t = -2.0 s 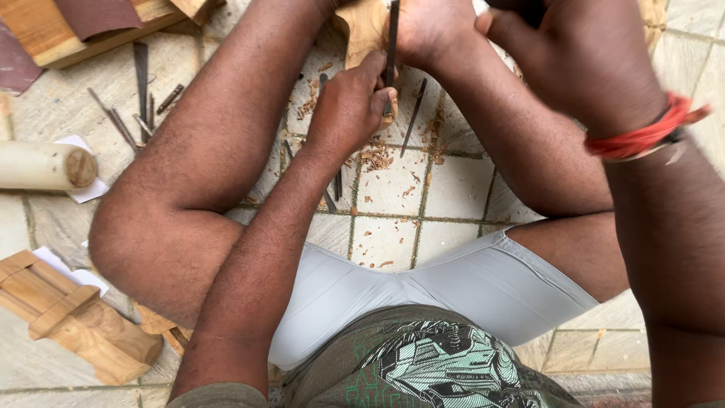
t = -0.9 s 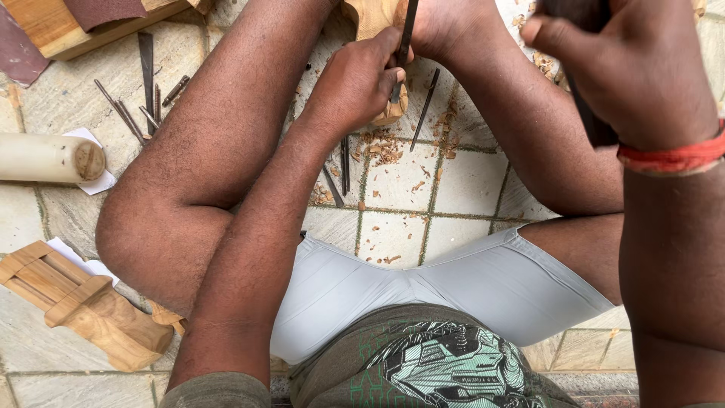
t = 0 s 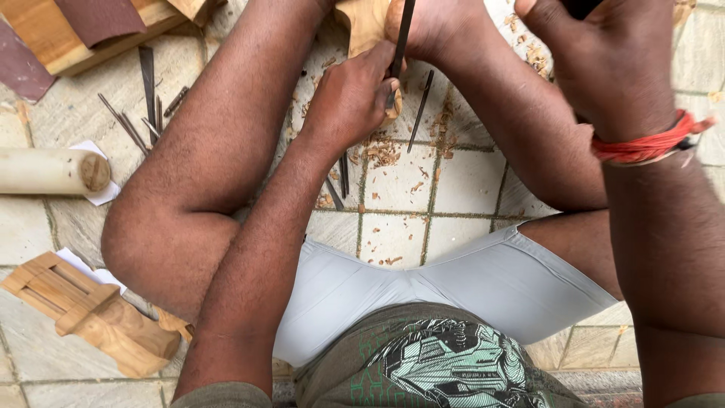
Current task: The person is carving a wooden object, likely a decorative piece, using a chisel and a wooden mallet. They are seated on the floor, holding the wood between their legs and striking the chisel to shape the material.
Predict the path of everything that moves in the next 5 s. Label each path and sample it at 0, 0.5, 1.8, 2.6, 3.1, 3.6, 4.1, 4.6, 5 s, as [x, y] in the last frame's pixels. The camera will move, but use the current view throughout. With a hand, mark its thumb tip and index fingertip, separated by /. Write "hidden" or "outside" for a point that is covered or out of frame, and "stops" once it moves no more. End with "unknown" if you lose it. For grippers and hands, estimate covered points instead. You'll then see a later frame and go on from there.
dark wooden mallet: [580, 11] [498, 19] [496, 65] [516, 21] [470, 18] [519, 22] [495, 39] [579, 87] [586, 90]
dark flat chisel: [400, 51] [401, 48] [398, 72] [380, 47] [382, 52] [383, 53] [391, 68] [300, 178] hidden
left hand: [395, 81]/[395, 64] [394, 81]/[395, 58] [380, 98]/[381, 90] [384, 78]/[377, 51] [383, 79]/[377, 52] [380, 82]/[376, 56] [379, 96]/[379, 67] [318, 204]/[306, 187] [334, 159]/[317, 155]
right hand: [536, 19]/[543, 20] [498, 50]/[502, 2] [504, 108]/[506, 36] [481, 47]/[495, 12] [482, 37]/[493, 20] [486, 40]/[491, 21] [523, 76]/[508, 13] [572, 87]/[571, 64] [584, 98]/[574, 72]

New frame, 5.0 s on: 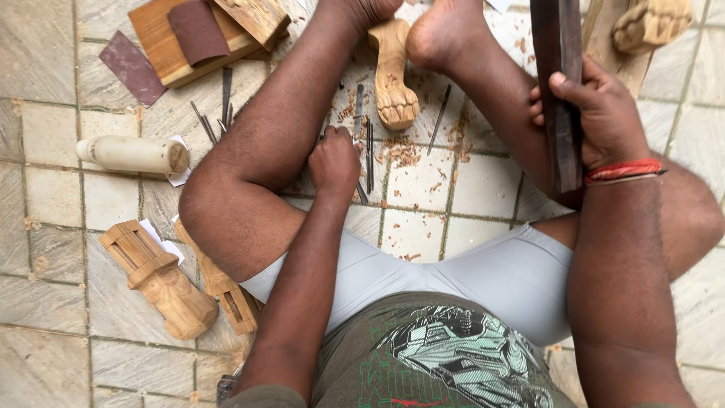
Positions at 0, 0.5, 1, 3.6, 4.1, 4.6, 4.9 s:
dark wooden mallet: [558, 74] [555, 65] [546, 66] [446, 27] [461, 24] [477, 20] [467, 21]
wide grey flat chisel: [359, 111] [338, 122] [365, 104] [404, 73] [403, 72] [411, 69] [412, 71]
left hand: [358, 147]/[345, 144] [350, 141]/[343, 122] [378, 113]/[371, 105] [409, 79]/[400, 67] [408, 81]/[400, 68] [411, 84]/[403, 71] [412, 89]/[403, 74]
right hand: [555, 78]/[549, 61] [551, 72]/[548, 55] [536, 72]/[537, 50] [452, 39]/[453, 18] unknown

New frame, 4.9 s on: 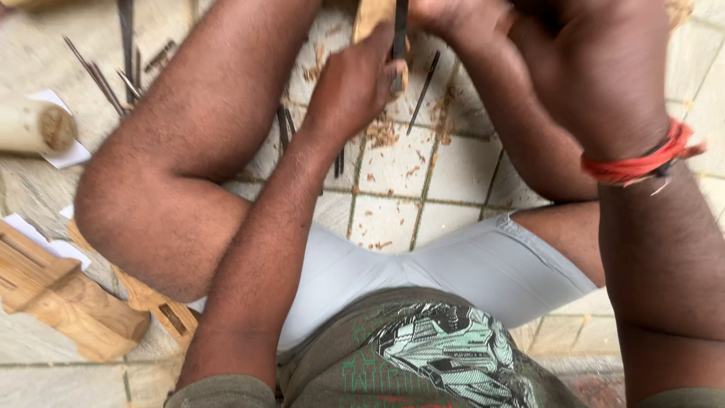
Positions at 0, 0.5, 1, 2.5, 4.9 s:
dark wooden mallet: [538, 14] [542, 34] [547, 48] [569, 73] outside
dark flat chisel: [282, 127] [282, 127] [282, 127] [282, 127] [367, 21]
wide grey flat chisel: [400, 43] [384, 46] [366, 35] [351, 151] [351, 151]
left hand: [404, 71]/[393, 49] [394, 64]/[386, 39] [374, 46]/[365, 30] [294, 166]/[289, 169] [375, 59]/[361, 39]
right hand: [488, 46]/[495, 19] [520, 80]/[541, 24] [522, 94]/outside [573, 78]/[569, 72] [452, 4]/outside

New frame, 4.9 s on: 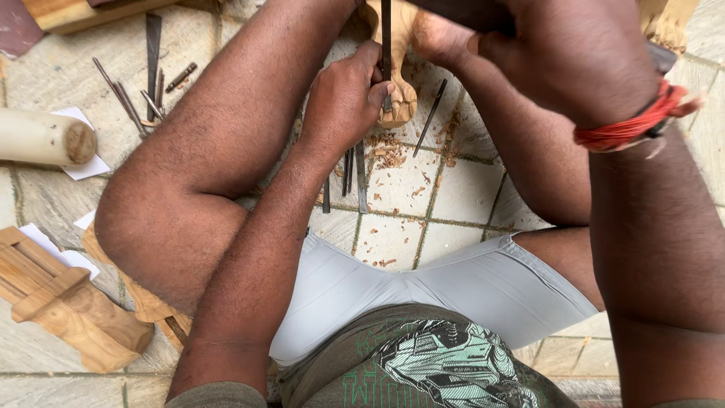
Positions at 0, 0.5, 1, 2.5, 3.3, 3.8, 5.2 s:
dark wooden mallet: [487, 14] [498, 14] [511, 15] [574, 29] [584, 39] [567, 41] [553, 61]
dark flat chisel: [386, 51] [389, 54] [390, 53] [399, 54] [410, 55] [408, 54] [377, 58]
left hand: [392, 86]/[379, 67] [393, 86]/[379, 62] [390, 90]/[380, 68] [398, 75]/[395, 53] [398, 84]/[393, 53] [401, 84]/[396, 52] [382, 71]/[370, 47]

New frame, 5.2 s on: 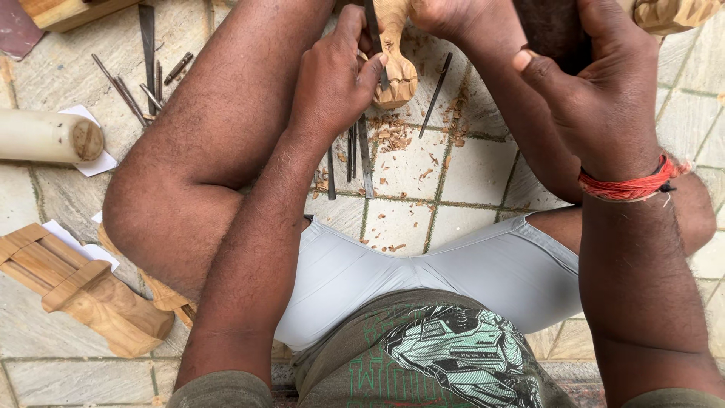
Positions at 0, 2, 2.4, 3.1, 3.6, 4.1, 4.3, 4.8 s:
dark wooden mallet: [557, 32] [513, 19] [503, 35] [599, 76] [605, 66] [603, 73] [600, 74] [597, 71]
dark flat chisel: [376, 40] [382, 43] [388, 53] [380, 175] [416, 188] stops
thin metal chisel: [350, 151] [350, 151] [350, 151] [350, 151] [350, 151] [350, 151] [350, 151] [363, 125]
left hand: [382, 53]/[369, 29] [391, 72]/[378, 44] [391, 79]/[379, 55] [385, 193]/[386, 175] [323, 165]/[319, 164] [338, 168]/[317, 169] [348, 151]/[330, 161] [371, 145]/[361, 144]
right hand: [521, 60]/[546, 1] [466, 40]/[473, 15] [500, 59]/[502, 17] [598, 91]/[592, 63] [603, 91]/[596, 62] [602, 89]/[592, 59] [600, 87]/[591, 53] [595, 92]/[589, 53]

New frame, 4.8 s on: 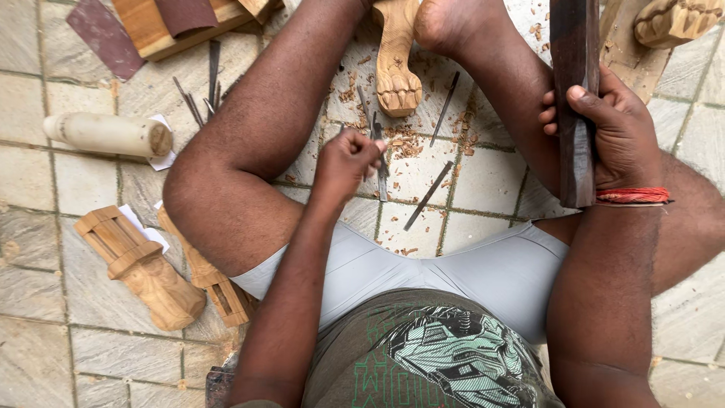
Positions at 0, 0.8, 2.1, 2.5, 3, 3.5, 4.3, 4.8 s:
dark wooden mallet: [575, 74] [433, 41] [392, 36] [428, 44] [442, 47] [434, 44] [538, 110] [545, 112]
thin metal chisel: [370, 127] [353, 95] [376, 79] [386, 85] [388, 79] [391, 70] [430, 43] [467, 61]
left hand: [381, 148]/[373, 148] [378, 96]/[367, 97] [388, 90]/[381, 95] [392, 92]/[382, 90] [395, 88]/[384, 85] [399, 90]/[387, 81] [420, 61]/[428, 52] [437, 72]/[451, 69]
right hand: [572, 91]/[569, 60] [440, 85]/[431, 11] [407, 49]/[369, 21] [426, 56]/[386, 30] [450, 59]/[415, 31] [469, 64]/[441, 29] [508, 138]/[520, 113] [517, 145]/[532, 120]

